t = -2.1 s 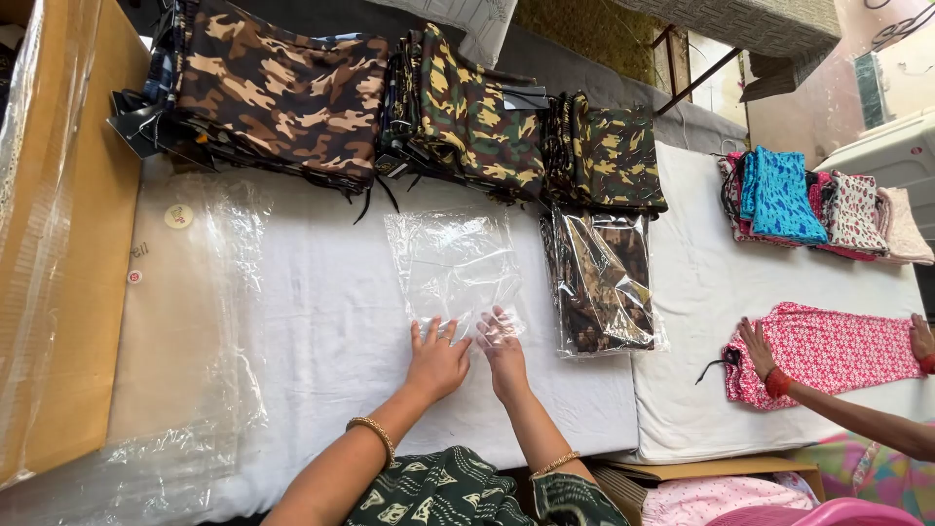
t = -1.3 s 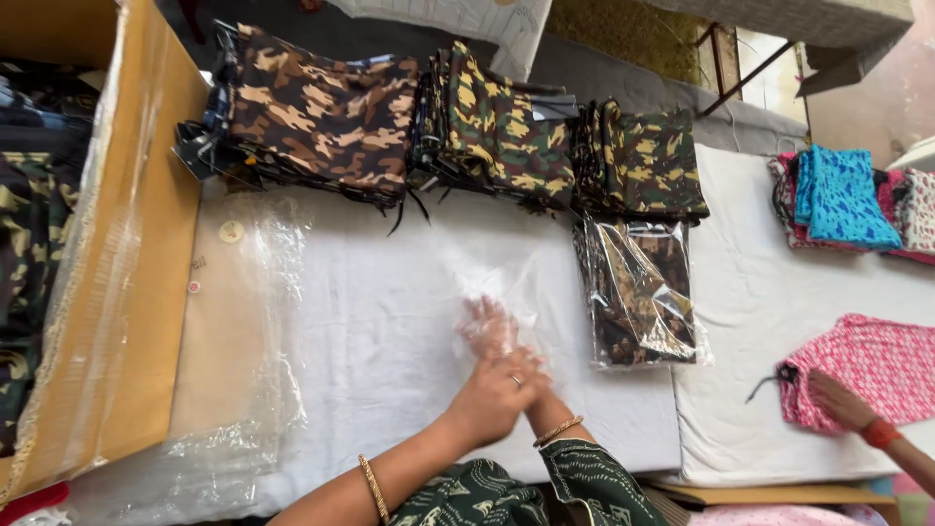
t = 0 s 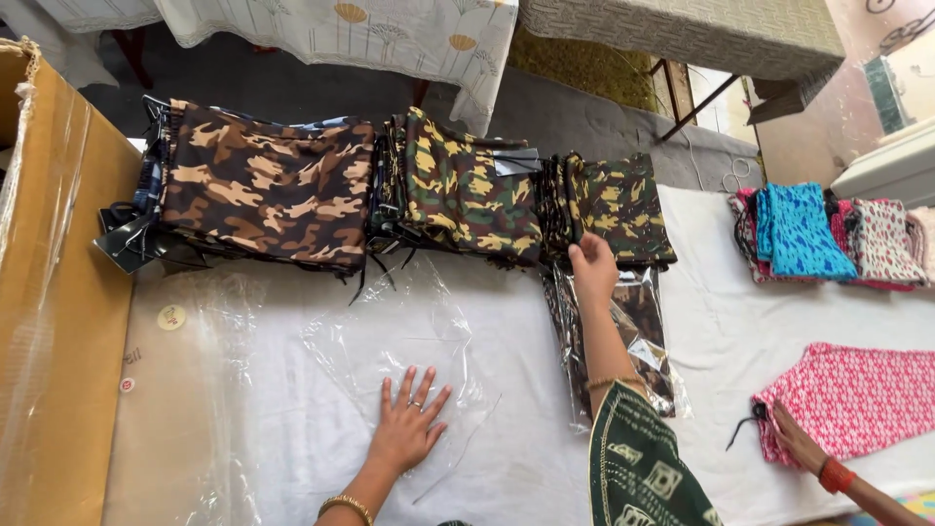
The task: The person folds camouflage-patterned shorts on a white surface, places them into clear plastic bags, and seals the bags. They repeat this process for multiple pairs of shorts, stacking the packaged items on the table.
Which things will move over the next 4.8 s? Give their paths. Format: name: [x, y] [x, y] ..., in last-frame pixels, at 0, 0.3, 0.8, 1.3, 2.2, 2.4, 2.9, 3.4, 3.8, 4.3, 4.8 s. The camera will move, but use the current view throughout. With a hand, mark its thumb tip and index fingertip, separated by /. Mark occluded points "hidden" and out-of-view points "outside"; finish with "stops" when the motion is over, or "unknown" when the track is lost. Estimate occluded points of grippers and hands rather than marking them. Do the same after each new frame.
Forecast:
green camouflage shorts: [617, 209] [617, 209] [615, 205] [622, 208] [438, 403] [440, 396] [447, 389] [444, 390] [443, 391] [440, 377] [443, 378]
small clear plastic bag: [402, 365] [409, 394] stops
left hand: [445, 422]/[449, 386] [447, 424]/[450, 387] [447, 425]/[450, 388] [445, 425]/[450, 388] [409, 449]/[392, 414] [408, 451]/[387, 418] [410, 426]/[391, 398] [428, 490]/[429, 468] [409, 461]/[387, 441] [413, 442]/[398, 421] [417, 422]/[411, 404]
right hand: [572, 246]/[579, 237] [575, 213]/[586, 207] [600, 215]/[614, 205] [613, 214]/[618, 197] [472, 495]/[451, 477] [501, 450]/[503, 430] [475, 426]/[468, 418] [482, 492]/[476, 476] [492, 427]/[497, 414] [487, 413]/[478, 393] [444, 465]/[436, 416]

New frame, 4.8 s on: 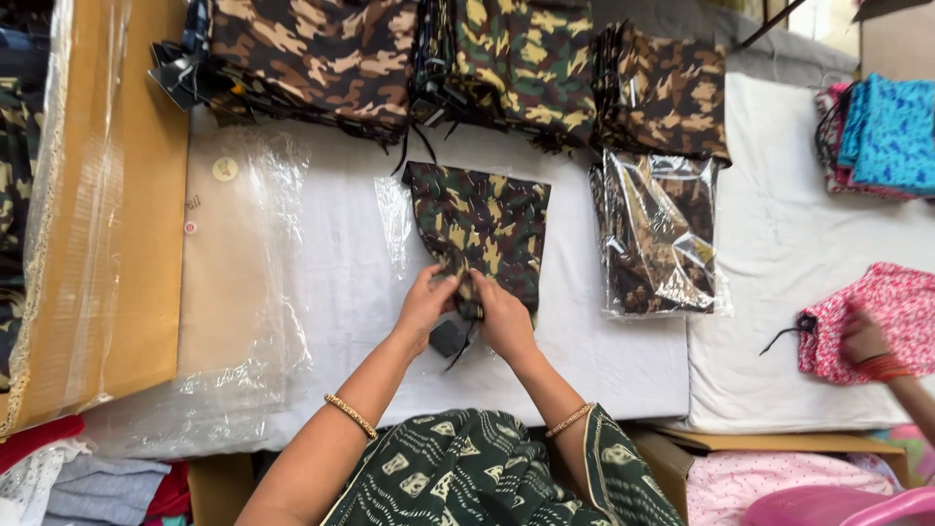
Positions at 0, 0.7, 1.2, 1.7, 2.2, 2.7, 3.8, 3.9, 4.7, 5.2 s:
green camouflage shorts: [482, 237] [451, 251] [486, 263] [485, 263] [470, 261] [470, 261] [451, 252] [483, 252] [488, 250] [491, 251]
left hand: [454, 277]/[448, 267] [387, 291]/[391, 280] [346, 270]/[347, 248] [340, 262]/[312, 236] [338, 261]/[311, 235] [336, 262]/[311, 237] [418, 326]/[408, 313] [435, 357]/[435, 353] [463, 319]/[446, 280] [479, 361]/[479, 319]
right hand: [476, 317]/[473, 271] [412, 291]/[415, 265] [655, 256]/[650, 235] [477, 281]/[502, 253] [463, 276]/[468, 261] [610, 257]/[618, 253] [522, 221]/[530, 191] [548, 211]/[565, 182] [516, 280]/[545, 247] [504, 271]/[504, 254]

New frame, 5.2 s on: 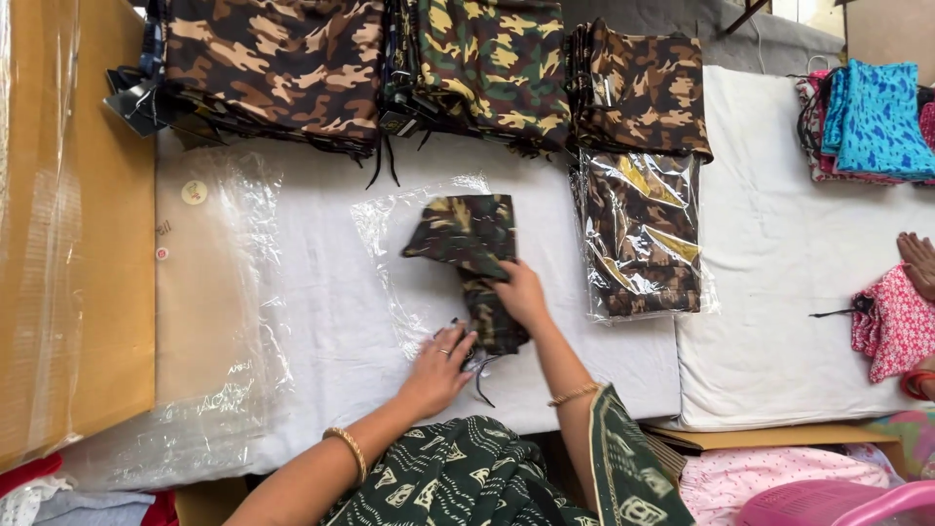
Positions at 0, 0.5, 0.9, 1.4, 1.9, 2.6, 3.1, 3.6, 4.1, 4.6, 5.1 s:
green camouflage shorts: [479, 263] [572, 293] [477, 379] [481, 379] [479, 360] [465, 350] [451, 317] [496, 368] [595, 300] [508, 269] [484, 266]
small clear plastic bag: [427, 267] [462, 252] [443, 234] [437, 231] [419, 223] [413, 235] [420, 210] [412, 221] [331, 290] [358, 280] [339, 274]
left hand: [473, 374]/[471, 331] [435, 325]/[451, 309] [451, 284]/[459, 276] [435, 302]/[472, 290] [436, 302]/[463, 285] [423, 310]/[451, 282] [457, 325]/[490, 290] [423, 297]/[447, 277] [418, 333]/[429, 326] [431, 306]/[426, 287] [443, 264]/[435, 259]
right hand: [493, 282]/[493, 264] [599, 334]/[596, 305] [529, 405]/[500, 391] [531, 403]/[507, 395] [522, 365]/[498, 355] [498, 340]/[478, 330] [480, 307]/[472, 294] [501, 358]/[491, 350] [612, 308]/[608, 280] [516, 284]/[517, 262] [520, 260]/[511, 250]

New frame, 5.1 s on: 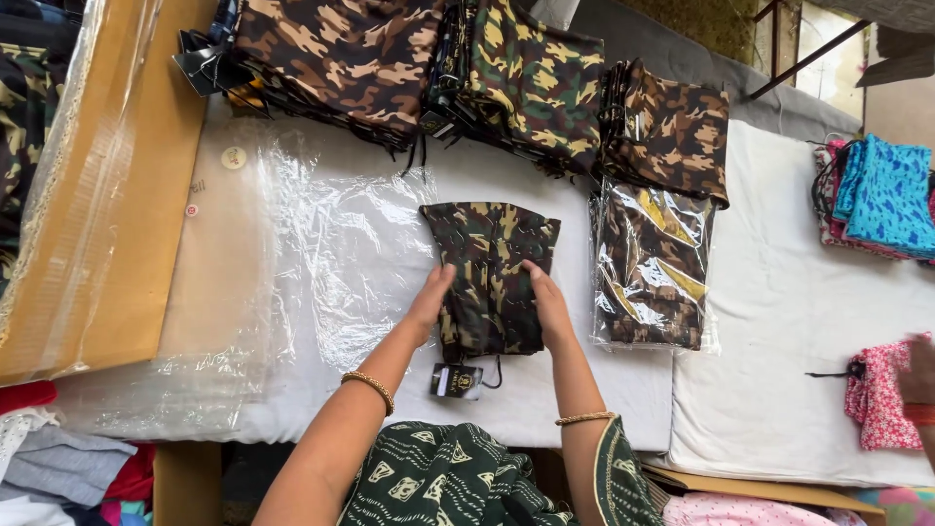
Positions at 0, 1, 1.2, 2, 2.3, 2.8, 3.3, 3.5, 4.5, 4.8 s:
green camouflage shorts: [489, 275] [491, 269] [498, 249] [494, 227] stops
small clear plastic bag: [374, 270] [374, 270] [374, 270] [347, 244] [334, 244] [336, 224] [312, 227] [311, 224] [300, 218] [211, 222]
stack of clear plastic bags: [219, 285] [219, 285] [219, 285] [219, 285] [219, 285] [210, 261] [224, 268] [224, 268] [188, 242] [173, 224]
left hand: [451, 266]/[441, 261] [454, 238]/[434, 191] [449, 237]/[457, 188] [332, 285]/[297, 260] [364, 296]/[358, 281] [224, 257]/[197, 226] [274, 280]/[280, 250] [296, 279]/[279, 252] [151, 273]/[154, 226] [140, 271]/[133, 212]
right hand: [526, 274]/[519, 263] [556, 230]/[564, 222] [552, 230]/[579, 203] [424, 268]/[423, 248] [347, 285]/[359, 247] [383, 228]/[394, 204] [338, 241]/[357, 218] [335, 241]/[354, 220] [299, 247]/[308, 227] [208, 265]/[214, 230]

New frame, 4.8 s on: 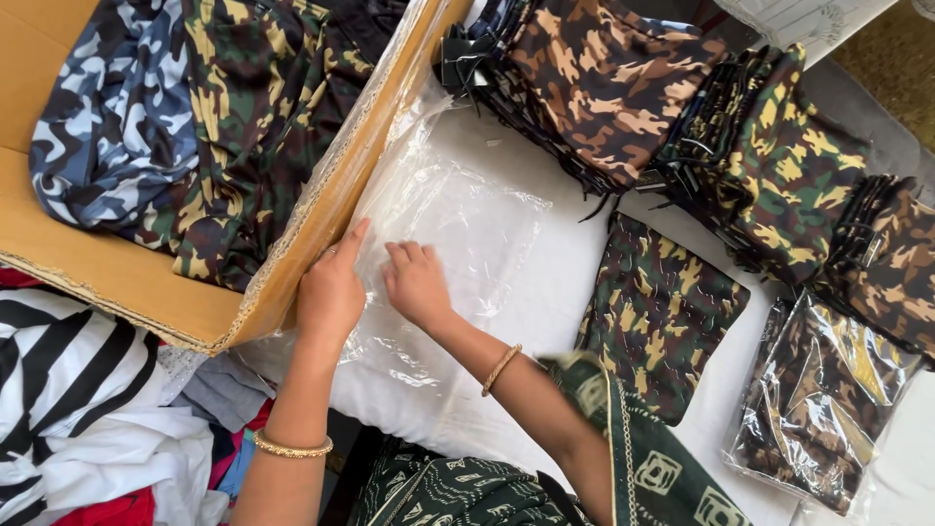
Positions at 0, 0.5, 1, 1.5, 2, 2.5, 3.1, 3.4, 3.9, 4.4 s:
green camouflage shorts: [660, 319] [660, 319] [660, 319] [640, 327] [639, 334] [633, 327] [619, 328] [633, 348] [645, 366] [665, 374]
small clear plastic bag: [446, 270] [432, 253] hidden hidden hidden hidden hidden hidden hidden hidden
clear plastic bag: hidden hidden hidden [431, 258] [430, 272] [516, 310] [518, 302] stops
stack of clear plastic bags: [373, 226] [394, 215] [377, 287] stops
left hand: [346, 273]/[361, 219] [361, 282]/[383, 237] [475, 331]/[462, 283] [403, 256]/[400, 237] [402, 263]/[404, 257] [578, 347]/[574, 319] [543, 328]/[532, 289] [586, 375]/[580, 359] [629, 426]/[610, 392] [511, 391]/[525, 367]
right hand: [384, 269]/[397, 237] [369, 274]/[372, 236] [561, 278]/[555, 265] [649, 386]/[642, 377] [646, 406]/[636, 394] [668, 397]/[670, 383] [651, 367]/[658, 362] [677, 397]/[719, 377] [672, 415]/[674, 381] [679, 392]/[686, 375]

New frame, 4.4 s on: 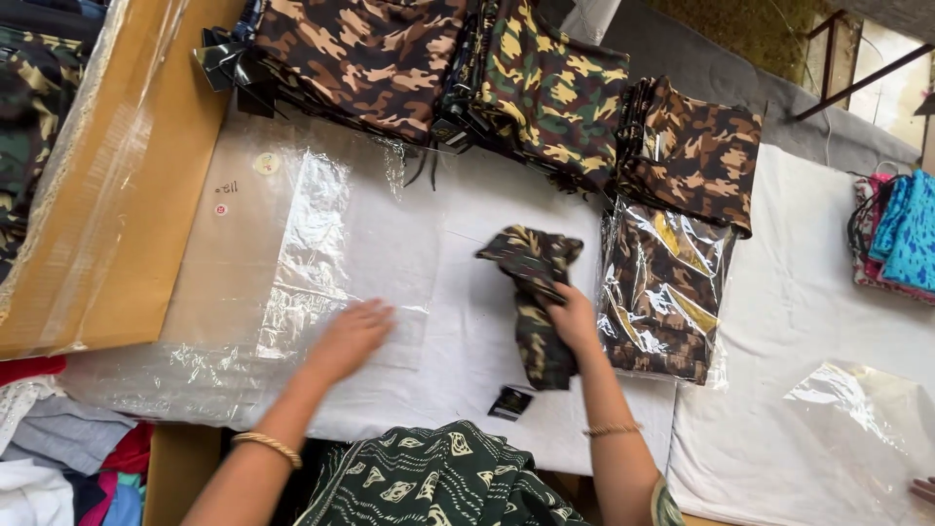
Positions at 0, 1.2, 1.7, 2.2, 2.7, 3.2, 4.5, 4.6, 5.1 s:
green camouflage shorts: [538, 292] [498, 395] [525, 400] [496, 376] [485, 346] [501, 311] [511, 302] [513, 304] [504, 293]
clear plastic bag: [354, 256] [462, 245] [457, 249] [454, 240] [468, 278] [495, 295] [505, 309] [506, 311] [498, 300]
left hand: [384, 342]/[397, 319] [503, 312]/[502, 308] [493, 298]/[495, 291] [485, 316]/[496, 307] [525, 361]/[543, 337] [552, 386]/[569, 365] [471, 346]/[465, 351] [473, 348]/[471, 356] [465, 344]/[465, 352]
right hand: [544, 302]/[548, 285] [527, 404]/[502, 390] [540, 403]/[524, 380] [525, 392]/[503, 378] [515, 340]/[519, 322] [515, 329]/[516, 301] [531, 308]/[546, 288] [506, 295]/[505, 272] [468, 269]/[467, 248]

